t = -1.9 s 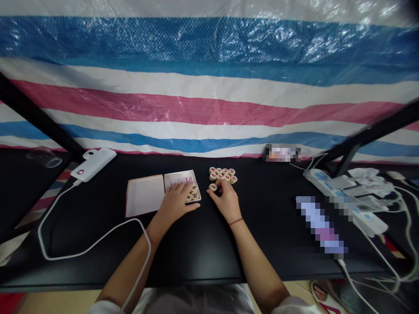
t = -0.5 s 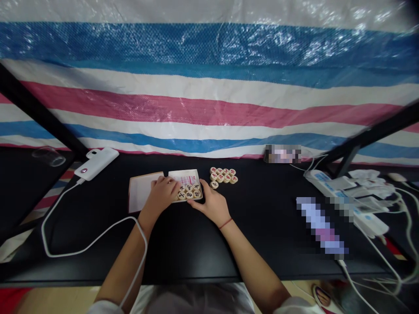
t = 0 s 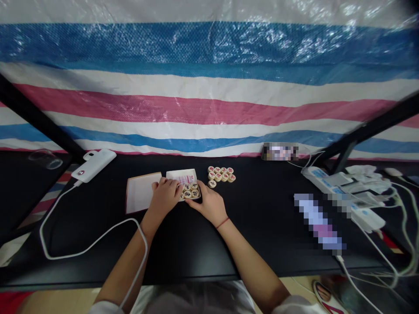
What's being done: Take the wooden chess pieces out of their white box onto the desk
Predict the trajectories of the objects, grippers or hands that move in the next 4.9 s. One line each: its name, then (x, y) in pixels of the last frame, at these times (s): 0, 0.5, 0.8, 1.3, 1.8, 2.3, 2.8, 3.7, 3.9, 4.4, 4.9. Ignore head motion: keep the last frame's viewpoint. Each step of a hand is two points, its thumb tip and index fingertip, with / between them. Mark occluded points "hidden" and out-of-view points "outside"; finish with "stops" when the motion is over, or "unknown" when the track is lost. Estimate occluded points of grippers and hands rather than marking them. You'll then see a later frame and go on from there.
round wooden chess piece: hidden (197, 190) (229, 181) (221, 189) (220, 186) hidden hidden hidden hidden hidden hidden
round wooden chess piece: hidden hidden (180, 179) (191, 183) (201, 193) (221, 186) (220, 184) stops
left hand: (181, 186)/(178, 190) (196, 189)/(197, 187) (185, 180)/(181, 176) (192, 188)/(190, 180) (199, 196)/(201, 192) (190, 189)/(191, 181) (188, 187)/(189, 182) (187, 187)/(188, 182) (187, 184)/(186, 183) (190, 185)/(189, 183) (188, 184)/(188, 179)
right hand: (187, 199)/(197, 182) (196, 194)/(193, 187) (226, 185)/(225, 175) (220, 191)/(222, 189) (201, 197)/(201, 192) (221, 190)/(222, 187) (219, 187)/(222, 186) (219, 186)/(223, 183) (207, 191)/(211, 184) (193, 198)/(199, 180) (224, 186)/(224, 180)

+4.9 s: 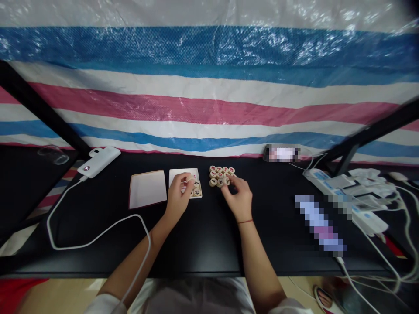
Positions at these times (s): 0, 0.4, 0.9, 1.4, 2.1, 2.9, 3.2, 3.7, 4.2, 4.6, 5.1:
round wooden chess piece: (189, 180) (192, 180) (228, 182) stops
round wooden chess piece: hidden hidden hidden hidden hidden hidden hidden (200, 185) (229, 183) (231, 187) (230, 191)
round wooden chess piece: hidden hidden hidden hidden hidden hidden hidden hidden hidden (186, 178) (208, 196)
left hand: (190, 181)/(190, 176) (193, 184)/(193, 175) (203, 192)/(204, 183) (197, 189)/(201, 182) (196, 188)/(199, 184) (196, 181)/(192, 185) (196, 182)/(193, 184) (200, 188)/(200, 187) (180, 175)/(185, 171) (188, 182)/(190, 173) (205, 202)/(209, 191)
right hand: (225, 184)/(225, 178) (226, 185)/(228, 183) (225, 184)/(229, 181) (226, 188)/(229, 185) (227, 188)/(228, 185) (193, 197)/(198, 187) (195, 197)/(198, 187) (200, 192)/(199, 185) (227, 186)/(231, 182) (230, 189)/(236, 186) (207, 200)/(209, 193)

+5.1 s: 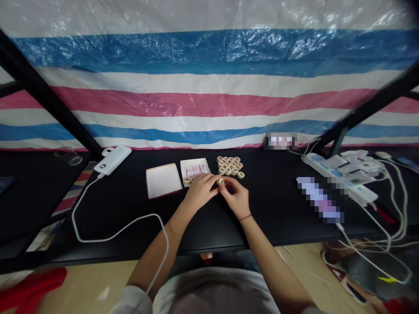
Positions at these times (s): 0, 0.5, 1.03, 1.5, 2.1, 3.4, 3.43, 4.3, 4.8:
round wooden chess piece: (221, 181) (241, 172) stops
round wooden chess piece: hidden hidden hidden hidden hidden (202, 174) (202, 174) (225, 179) (224, 177)
left hand: (218, 187)/(221, 177) (185, 175)/(186, 173) (189, 178)/(190, 179) (186, 178)/(187, 177) (191, 184)/(192, 178) (206, 176)/(200, 172) (206, 177)/(201, 172) (205, 185)/(198, 171) (202, 183)/(201, 176)
right hand: (221, 184)/(221, 179) (240, 176)/(241, 172) (240, 174)/(242, 170) (206, 183)/(205, 177) (207, 184)/(204, 175) (224, 180)/(224, 179) stops

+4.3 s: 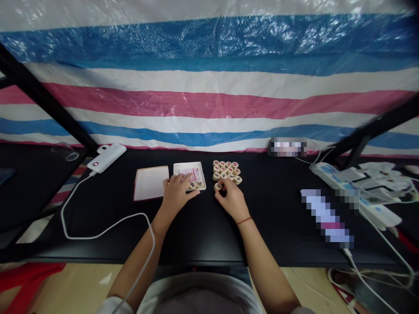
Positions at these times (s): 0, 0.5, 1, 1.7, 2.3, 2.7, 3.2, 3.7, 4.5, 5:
round wooden chess piece: hidden hidden hidden hidden hidden hidden (188, 180) (228, 180) hidden hidden
round wooden chess piece: hidden hidden hidden hidden hidden hidden hidden (191, 176) (224, 185) (225, 184)
left hand: (196, 191)/(191, 175) (193, 188)/(193, 181) (191, 188)/(192, 181) (190, 189)/(186, 183) (186, 184)/(186, 185) (185, 185)/(185, 181) (189, 182)/(191, 179) (194, 178)/(192, 175) (206, 193)/(207, 181) (195, 190)/(194, 181)
right hand: (219, 189)/(216, 184) (218, 187)/(218, 186) (203, 191)/(203, 181) (199, 191)/(201, 180) (199, 191)/(201, 183) (199, 192)/(201, 183) (198, 193)/(199, 180) (226, 185)/(227, 178) (223, 188)/(223, 183) (225, 188)/(227, 185)

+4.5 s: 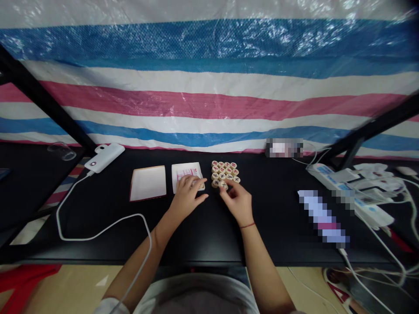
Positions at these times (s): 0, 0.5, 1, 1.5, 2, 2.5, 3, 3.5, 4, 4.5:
round wooden chess piece: hidden hidden hidden (193, 186) (194, 186) (205, 188) (232, 188) (229, 187) (230, 186) hidden
round wooden chess piece: hidden hidden hidden hidden hidden hidden hidden hidden (201, 190) (217, 185)
left hand: (205, 193)/(206, 182) (194, 190)/(193, 182) (194, 190)/(194, 183) (194, 191)/(195, 183) (195, 189)/(197, 184) (204, 191)/(202, 183) (197, 191)/(198, 184) (195, 191)/(198, 184) (194, 190)/(199, 187) (202, 188)/(202, 181)
right hand: (222, 188)/(222, 183) (224, 188)/(226, 185) (225, 186)/(226, 184) (202, 193)/(199, 184) (202, 193)/(201, 183) (208, 192)/(203, 186) (233, 190)/(231, 189) (232, 189)/(228, 187) (201, 195)/(198, 188) (219, 189)/(219, 185)

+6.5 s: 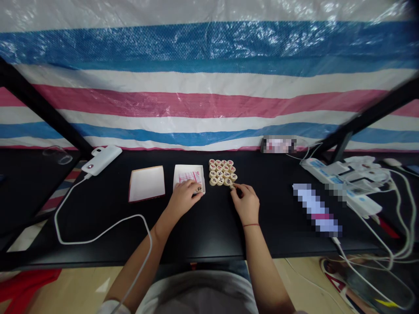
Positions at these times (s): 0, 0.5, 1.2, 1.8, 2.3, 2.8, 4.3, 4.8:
folded red-and-white chessboard sheet: (189, 177) (189, 177) (189, 177) (189, 177) (189, 177) (190, 178) (220, 204) (221, 201)
round wooden chess piece: (199, 188) (199, 188) (199, 189) (204, 189) (240, 181) (234, 181) stops
left hand: (200, 193)/(201, 188) (201, 193)/(201, 189) (199, 193)/(202, 187) (203, 192)/(209, 187) (200, 195)/(204, 187) (197, 192)/(196, 189) (214, 252)/(220, 245) unknown
right hand: (234, 187)/(233, 185) (232, 189)/(228, 183) (223, 190)/(218, 186) (209, 194)/(204, 189) (240, 182)/(243, 180) (237, 184)/(237, 181) (225, 201)/(224, 195) (222, 204)/(219, 201)

